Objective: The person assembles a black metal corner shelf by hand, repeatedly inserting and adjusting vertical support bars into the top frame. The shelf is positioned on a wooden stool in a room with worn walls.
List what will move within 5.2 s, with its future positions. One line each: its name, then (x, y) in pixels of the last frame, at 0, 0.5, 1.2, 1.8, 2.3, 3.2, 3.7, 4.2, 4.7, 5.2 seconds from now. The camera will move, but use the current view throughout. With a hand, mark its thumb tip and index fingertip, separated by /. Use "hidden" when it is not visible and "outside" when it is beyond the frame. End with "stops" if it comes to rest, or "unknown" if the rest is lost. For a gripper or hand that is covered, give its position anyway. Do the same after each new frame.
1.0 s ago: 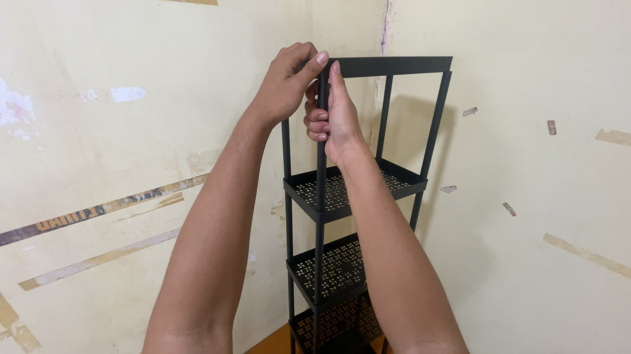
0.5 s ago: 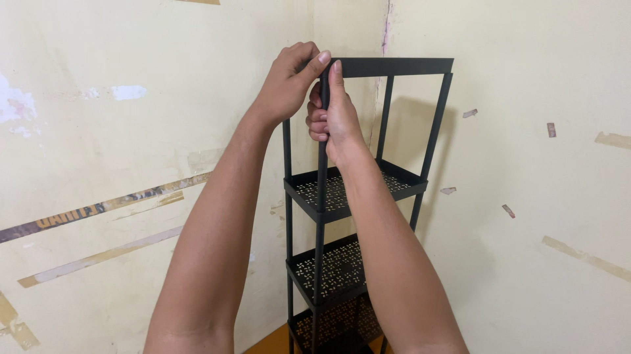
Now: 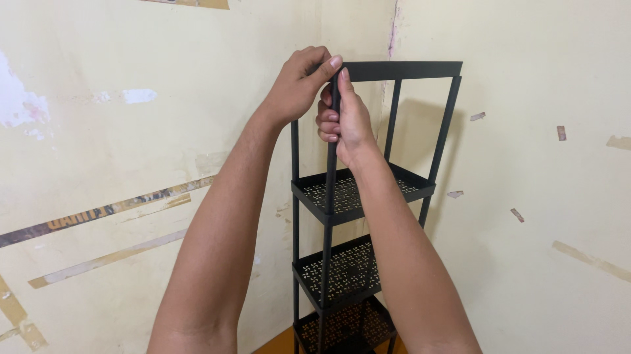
black tiered shelf rack: (359, 206) (360, 207) (360, 208) (357, 206) (350, 211) (334, 214) (334, 222) (346, 223) (345, 225) (358, 228)
left hand: (340, 58)/(328, 76) (338, 57)/(326, 78) (337, 55)/(324, 78) (338, 60)/(325, 76) (301, 89)/(288, 63) (294, 155)/(297, 166) (297, 160)/(299, 171) (308, 165)/(309, 176) (311, 169)/(312, 182) (325, 173)/(325, 184)
right hand: (349, 68)/(329, 102) (349, 66)/(331, 104) (349, 65)/(334, 106) (355, 69)/(334, 104) (337, 104)/(327, 123) (322, 147)/(323, 157) (345, 151)/(344, 162) (370, 154)/(365, 166) (383, 153)/(377, 170) (402, 151)/(393, 168)

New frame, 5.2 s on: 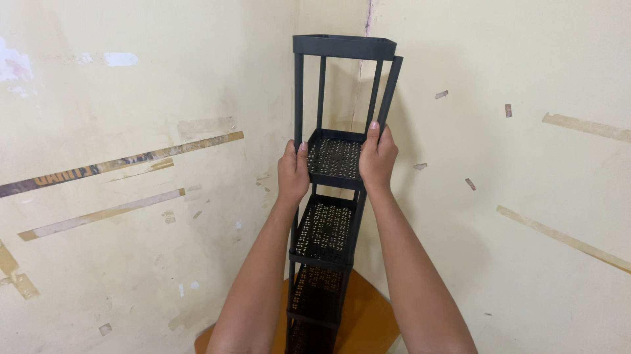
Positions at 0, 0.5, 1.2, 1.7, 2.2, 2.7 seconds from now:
black tiered shelf rack: (333, 193) (341, 194) (342, 192) (342, 190) (338, 185) (325, 178)
left hand: (303, 142)/(304, 152) (313, 146)/(313, 154) (318, 147)/(316, 155) (320, 148)/(319, 155) (315, 141)/(323, 154) (293, 75)/(297, 35)
right hand: (375, 122)/(366, 138) (383, 119)/(374, 136) (385, 115)/(377, 135) (390, 116)/(381, 135) (394, 121)/(386, 131) (353, 103)/(348, 102)

